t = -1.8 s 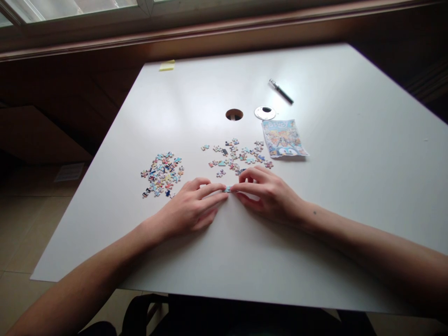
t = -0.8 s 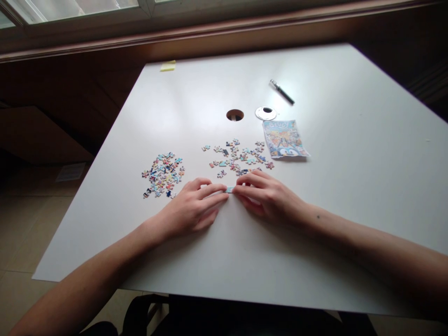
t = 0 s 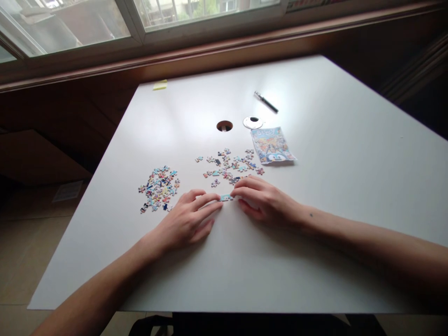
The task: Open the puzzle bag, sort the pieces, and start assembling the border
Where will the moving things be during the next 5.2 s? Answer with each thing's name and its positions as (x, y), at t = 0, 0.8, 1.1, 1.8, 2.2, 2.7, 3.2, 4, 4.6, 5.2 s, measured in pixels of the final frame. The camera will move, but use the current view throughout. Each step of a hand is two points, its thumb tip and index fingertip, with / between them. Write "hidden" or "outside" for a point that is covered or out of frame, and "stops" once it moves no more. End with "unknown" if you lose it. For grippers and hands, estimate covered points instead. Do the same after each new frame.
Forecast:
left hand: (210, 220)/(224, 206) (211, 219)/(226, 203) (212, 224)/(214, 230) (218, 229)/(212, 234) stops
right hand: (242, 202)/(231, 199) (248, 216)/(253, 219) (251, 223)/(264, 226) (252, 154)/(249, 154) (221, 172)/(217, 170) (242, 165)/(235, 168) (245, 168)/(246, 168) (249, 185)/(239, 192) (223, 168)/(216, 166) (240, 155)/(235, 158)

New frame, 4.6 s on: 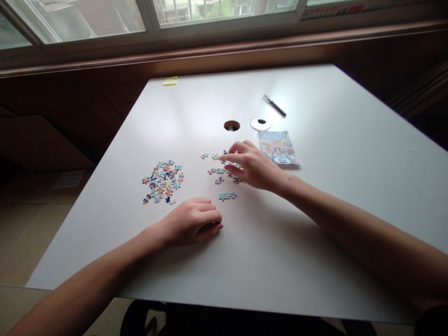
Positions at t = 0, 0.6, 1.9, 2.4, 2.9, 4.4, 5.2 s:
light blue joined puzzle border strip: (227, 196) (227, 196) (227, 196) (227, 196) (229, 195) (236, 196) (236, 196)
light blue puzzle edge piece: hidden hidden (248, 162) (253, 195) (252, 195) (246, 196) (245, 195)
left hand: (221, 224)/(215, 228) (220, 224)/(215, 228) (220, 224)/(215, 228) (219, 224)/(216, 228) (221, 216)/(231, 210) (226, 221)/(240, 212) (227, 221)/(240, 211)
right hand: (229, 166)/(221, 163) (247, 154)/(242, 156) (252, 162)/(247, 164) (260, 181)/(262, 184) (256, 198)/(253, 195) (255, 197)/(248, 197) (259, 196)/(248, 201)

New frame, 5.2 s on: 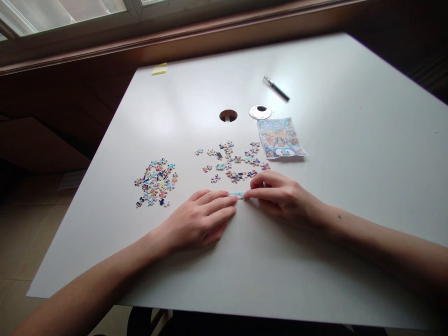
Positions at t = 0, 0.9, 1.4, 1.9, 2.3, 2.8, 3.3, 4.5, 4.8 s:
right hand: (258, 196)/(246, 202) (257, 200)/(241, 198) (258, 198)/(239, 195) (257, 199)/(240, 196) (257, 198)/(241, 198) (257, 199)/(239, 197) (258, 197)/(240, 192) (258, 196)/(255, 201) (258, 197)/(256, 202)

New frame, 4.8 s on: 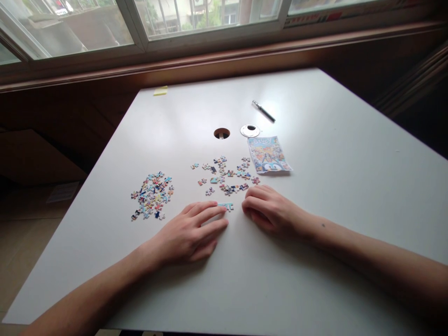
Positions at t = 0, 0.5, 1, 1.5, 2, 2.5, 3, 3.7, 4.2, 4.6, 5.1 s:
right hand: (249, 210)/(248, 214) (249, 209)/(248, 215) (249, 210)/(248, 214) (249, 210)/(247, 214) (249, 209)/(247, 214) (249, 210)/(246, 214) (242, 176)/(241, 172) (254, 170)/(251, 170) (266, 173)/(267, 173) (226, 189)/(227, 187) (235, 180)/(232, 178)

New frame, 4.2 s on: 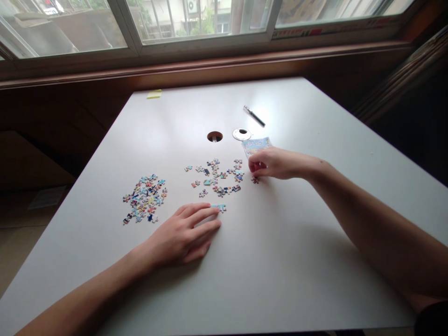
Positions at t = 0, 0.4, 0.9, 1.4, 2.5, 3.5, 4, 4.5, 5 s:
blue patterned puzzle edge piece: hidden hidden hidden hidden (243, 163) (235, 173) (229, 201) (230, 197) (229, 197)
right hand: (257, 174)/(258, 175) (219, 191)/(220, 188) (227, 181)/(225, 179) (213, 193)/(202, 186) (248, 165)/(245, 163) (237, 171)/(238, 168) (235, 202)/(228, 203) (237, 204)/(223, 201) (231, 200)/(235, 196)

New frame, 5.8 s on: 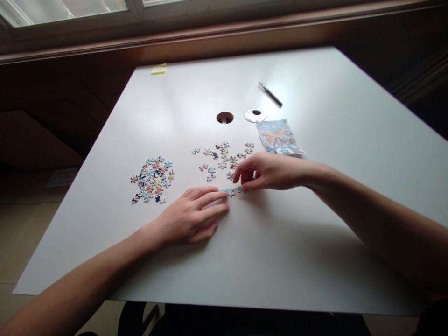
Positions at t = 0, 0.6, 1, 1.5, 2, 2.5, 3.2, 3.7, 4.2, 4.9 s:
left hand: (213, 221)/(229, 209) (214, 222)/(230, 209) (213, 222)/(229, 208) (214, 221)/(229, 208) (213, 222)/(228, 208) (213, 222)/(228, 208) (213, 223)/(228, 209) (214, 223)/(229, 209) (213, 222)/(229, 209) (211, 220)/(220, 215)
right hand: (244, 190)/(238, 188) (242, 188)/(239, 192) (242, 190)/(240, 194) (242, 188)/(243, 194) (241, 189)/(241, 195) (253, 159)/(247, 161) stops

